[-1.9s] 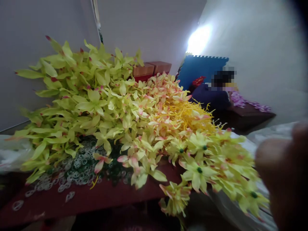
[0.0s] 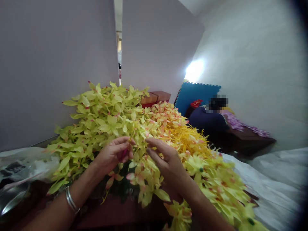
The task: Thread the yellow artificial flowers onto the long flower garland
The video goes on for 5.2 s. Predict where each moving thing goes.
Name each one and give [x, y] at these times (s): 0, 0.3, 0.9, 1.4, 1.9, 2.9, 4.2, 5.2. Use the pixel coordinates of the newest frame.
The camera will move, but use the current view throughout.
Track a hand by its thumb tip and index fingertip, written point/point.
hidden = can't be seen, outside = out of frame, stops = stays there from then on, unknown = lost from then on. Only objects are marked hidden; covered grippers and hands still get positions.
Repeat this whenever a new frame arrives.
pink-handled needle tool with yellow stamen: [128, 146] [130, 149] [121, 144] [126, 142] [127, 148] [121, 156] [137, 189] [132, 189]
small pink and yellow petal piece: hidden hidden hidden hidden hidden hidden [145, 182] [129, 185]
left hand: [132, 143]/[135, 143] [134, 154]/[136, 146] [126, 142]/[124, 140] [125, 146]/[126, 140] [127, 153]/[130, 148] [133, 158]/[126, 157] [144, 189]/[143, 193] [136, 187]/[133, 175]
right hand: [148, 149]/[142, 143] [135, 143]/[131, 144] [146, 147]/[141, 144] [162, 187]/[165, 194] [163, 191]/[160, 193] [165, 162]/[158, 160] [151, 166]/[151, 173] [144, 190]/[137, 185]

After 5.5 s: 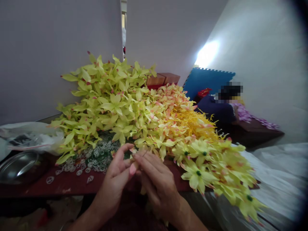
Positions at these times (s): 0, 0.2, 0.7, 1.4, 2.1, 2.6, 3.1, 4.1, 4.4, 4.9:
pink-handled needle tool with yellow stamen: [135, 162] [135, 166] [82, 154] [103, 162] [108, 161] hidden hidden hidden hidden [123, 168]
small pink and yellow petal piece: [133, 164] [132, 172] [78, 163] [97, 160] [102, 160] [103, 161] [105, 162] [106, 159] [96, 167] [114, 166]
small pink and yellow petal piece: [116, 156] [116, 156] [116, 156] [128, 136] [119, 148] [113, 163] [113, 167] [111, 166] [109, 167] [121, 176]
left hand: [140, 163]/[134, 146] [142, 170]/[135, 148] [72, 151]/[90, 149] [106, 161]/[102, 153] [112, 162]/[105, 153] [115, 166]/[107, 152] [116, 168]/[110, 151] [117, 166]/[110, 145] [108, 171]/[112, 145] [121, 174]/[119, 163]
right hand: [143, 173]/[134, 158] [141, 181]/[131, 166] [134, 153]/[125, 149] [132, 138]/[131, 138] [127, 155]/[123, 153] [126, 167]/[117, 168] [132, 178]/[118, 165] [123, 184]/[114, 164] [135, 174]/[128, 158] [122, 163]/[121, 158]

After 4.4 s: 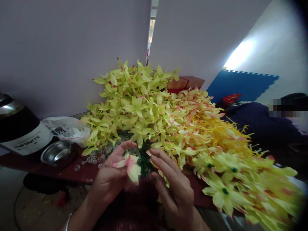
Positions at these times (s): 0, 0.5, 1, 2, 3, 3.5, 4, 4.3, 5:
small pink and yellow petal piece: [121, 163] [136, 165] [135, 166] [139, 151] [146, 154] [149, 156] hidden hidden hidden
small pink and yellow petal piece: [131, 165] [142, 175] [143, 169] [141, 153] [150, 156] [153, 158] [152, 169] [150, 168] hidden
yellow-green three-petal piece: hidden hidden hidden hidden [197, 172] [196, 151] [162, 152] [153, 155] [148, 157]
left hand: [133, 168]/[135, 145] [143, 174]/[140, 162] [146, 168]/[138, 163] [143, 150]/[138, 143] [149, 148]/[148, 145] [150, 154]/[149, 148] [149, 163]/[149, 155] [144, 165]/[146, 157] [139, 165]/[142, 162]
right hand: [156, 177]/[152, 160] [143, 163]/[142, 158] [150, 162]/[147, 157] [189, 177]/[185, 160] [195, 180]/[188, 179] [202, 157]/[198, 152] [171, 153]/[168, 156] [163, 155]/[158, 158] [158, 156]/[153, 162]

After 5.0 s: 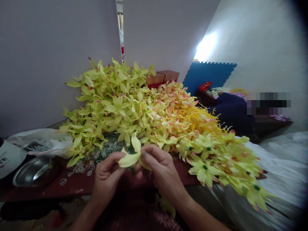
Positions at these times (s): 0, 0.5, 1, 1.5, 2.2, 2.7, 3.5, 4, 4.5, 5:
yellow-green three-petal piece: [133, 155] [136, 155] [141, 154] [138, 156] [127, 163] [125, 165] [126, 164] [120, 171] [115, 177] [117, 183]
left hand: [127, 163]/[129, 161] [129, 163]/[129, 159] [130, 162]/[129, 159] [132, 166]/[131, 160] [131, 167]/[122, 152] [136, 170]/[127, 152] [122, 152]/[129, 147] [107, 165]/[117, 160] [104, 178]/[111, 167] [114, 186]/[115, 179]
right hand: [141, 151]/[138, 158] [145, 152]/[143, 155] [155, 150]/[151, 151] [148, 155]/[145, 154] [143, 169]/[137, 155] [137, 174]/[127, 164] [135, 172]/[128, 161] [147, 176]/[140, 163] [145, 184]/[133, 175] [135, 172]/[130, 158]

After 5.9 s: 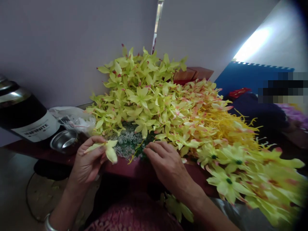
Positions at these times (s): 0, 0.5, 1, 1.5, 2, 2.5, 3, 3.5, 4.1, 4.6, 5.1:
pink-handled needle tool with yellow stamen: hidden hidden hidden hidden [137, 156] [141, 157] [143, 159] [140, 158] [138, 158] hidden hidden
yellow-green three-petal piece: [107, 148] [101, 149] [98, 149] [111, 153] [128, 157] [133, 158] [135, 161] [133, 162] [132, 161] [136, 154] [135, 152]
small clear plastic ring: hidden hidden hidden [130, 140] [150, 154] [154, 156] [155, 159] [152, 156] [149, 156] [145, 149] hidden
left hand: [108, 148]/[103, 142] [101, 149]/[96, 144] [96, 148]/[92, 145] [113, 151]/[111, 149] [130, 161]/[135, 160] [136, 162]/[141, 161] [138, 164]/[142, 164] [137, 162]/[136, 162] [136, 162]/[135, 161] [142, 158]/[136, 145] [144, 157]/[137, 140]
right hand: [148, 153]/[143, 153] [123, 160]/[123, 162] [115, 160]/[115, 161] [133, 141]/[131, 139] [151, 156]/[146, 153] [160, 158]/[154, 156] [156, 162]/[152, 157] [154, 160]/[149, 156] [150, 160]/[145, 157] [150, 165]/[145, 151] [144, 163]/[139, 150]

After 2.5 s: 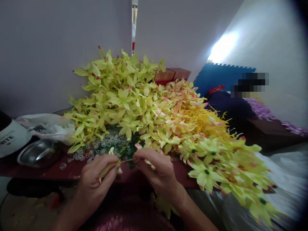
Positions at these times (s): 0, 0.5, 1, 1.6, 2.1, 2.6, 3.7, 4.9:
yellow-green three-petal piece: [114, 164] [115, 167] [114, 168] [113, 167] [116, 159] [116, 157] [119, 157] [121, 158]
small clear plastic ring: [134, 159] [135, 162] [132, 159] [129, 160] [124, 153] hidden hidden hidden
left hand: [117, 168]/[121, 166] [119, 169]/[123, 169] [118, 168]/[117, 167] [118, 167]/[117, 166] [123, 162]/[118, 150] [125, 161]/[118, 145] [124, 163]/[118, 153] [133, 167]/[124, 144]
right hand: [140, 161]/[133, 160] [137, 165]/[132, 161] [134, 163]/[129, 160] [130, 163]/[125, 161] [130, 169]/[123, 156] [125, 168]/[118, 155] [136, 161]/[128, 149] [135, 168]/[124, 158]

